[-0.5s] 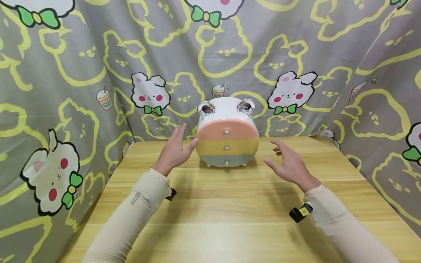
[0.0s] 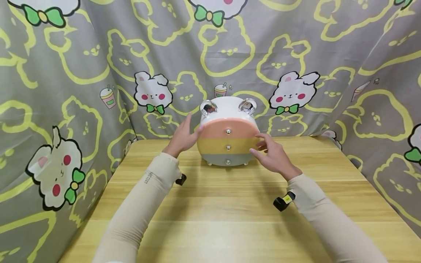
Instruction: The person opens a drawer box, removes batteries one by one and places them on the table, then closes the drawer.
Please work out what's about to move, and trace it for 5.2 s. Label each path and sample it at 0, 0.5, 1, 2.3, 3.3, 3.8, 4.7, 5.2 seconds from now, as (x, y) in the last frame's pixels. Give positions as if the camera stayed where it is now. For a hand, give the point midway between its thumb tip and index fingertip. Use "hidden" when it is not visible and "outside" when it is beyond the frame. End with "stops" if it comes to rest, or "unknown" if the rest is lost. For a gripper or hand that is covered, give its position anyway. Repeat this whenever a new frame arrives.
left hand: (197, 118) (201, 109) (201, 104) (209, 106) stops
right hand: (254, 143) (241, 139) (236, 137) (227, 132) (227, 131) (227, 134) (230, 141) (230, 144)

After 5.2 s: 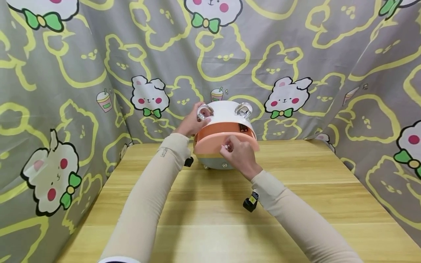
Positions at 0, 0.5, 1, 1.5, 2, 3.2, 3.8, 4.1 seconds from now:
pink drawer with silver knob: (227, 140) (227, 142) (227, 144) (227, 145) (228, 146) stops
right hand: (226, 147) (227, 150) (227, 154) (228, 155) (229, 157) (228, 162) stops

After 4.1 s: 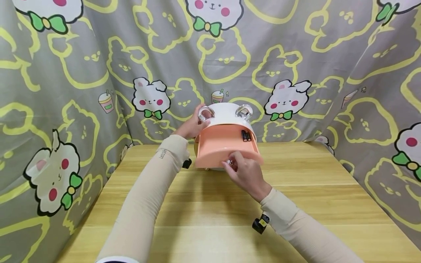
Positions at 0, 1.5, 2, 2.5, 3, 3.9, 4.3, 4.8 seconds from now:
black and blue battery: (245, 135) (245, 135) (245, 135) (245, 135) (245, 135) hidden hidden (239, 143)
right hand: (227, 163) (230, 143) (230, 136) (236, 134) (242, 137) (243, 143) (243, 143) (239, 140)

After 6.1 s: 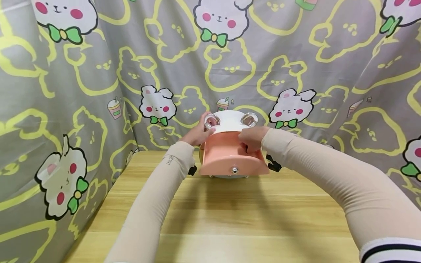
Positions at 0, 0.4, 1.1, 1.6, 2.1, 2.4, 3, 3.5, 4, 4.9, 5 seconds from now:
black and blue battery: (247, 148) (246, 147) (244, 145) (244, 143) (246, 141) (248, 140) (255, 139) (262, 138) (267, 138) (274, 144) (275, 145)
right hand: (251, 149) (246, 151) (243, 154) (246, 150) (245, 147) (247, 145) (253, 144) (259, 143) (266, 143) (274, 148) (274, 149)

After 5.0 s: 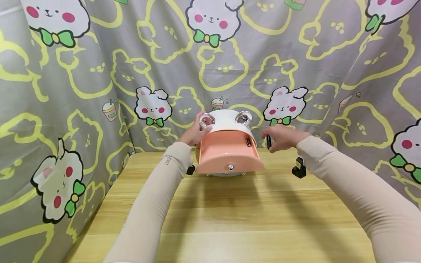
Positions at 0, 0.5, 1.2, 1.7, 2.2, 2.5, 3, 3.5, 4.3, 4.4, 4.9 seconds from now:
black and blue battery: (269, 142) (270, 147) (274, 155) (276, 161) (276, 165) (277, 169) (275, 172) (276, 175) stops
right hand: (268, 146) (271, 150) (275, 158) (276, 164) (276, 169) (276, 171) (276, 174) (277, 177) (278, 181) stops

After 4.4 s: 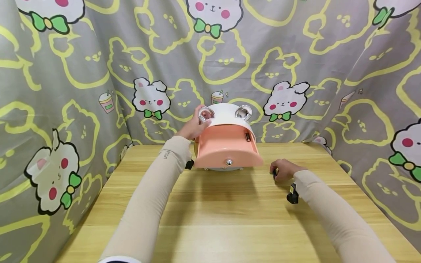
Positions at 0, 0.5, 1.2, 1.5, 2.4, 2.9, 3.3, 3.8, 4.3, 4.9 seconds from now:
right hand: (276, 177) (276, 177) (277, 176) (277, 169) (274, 146) (267, 137) (262, 132) (252, 135) (243, 135) (241, 143)

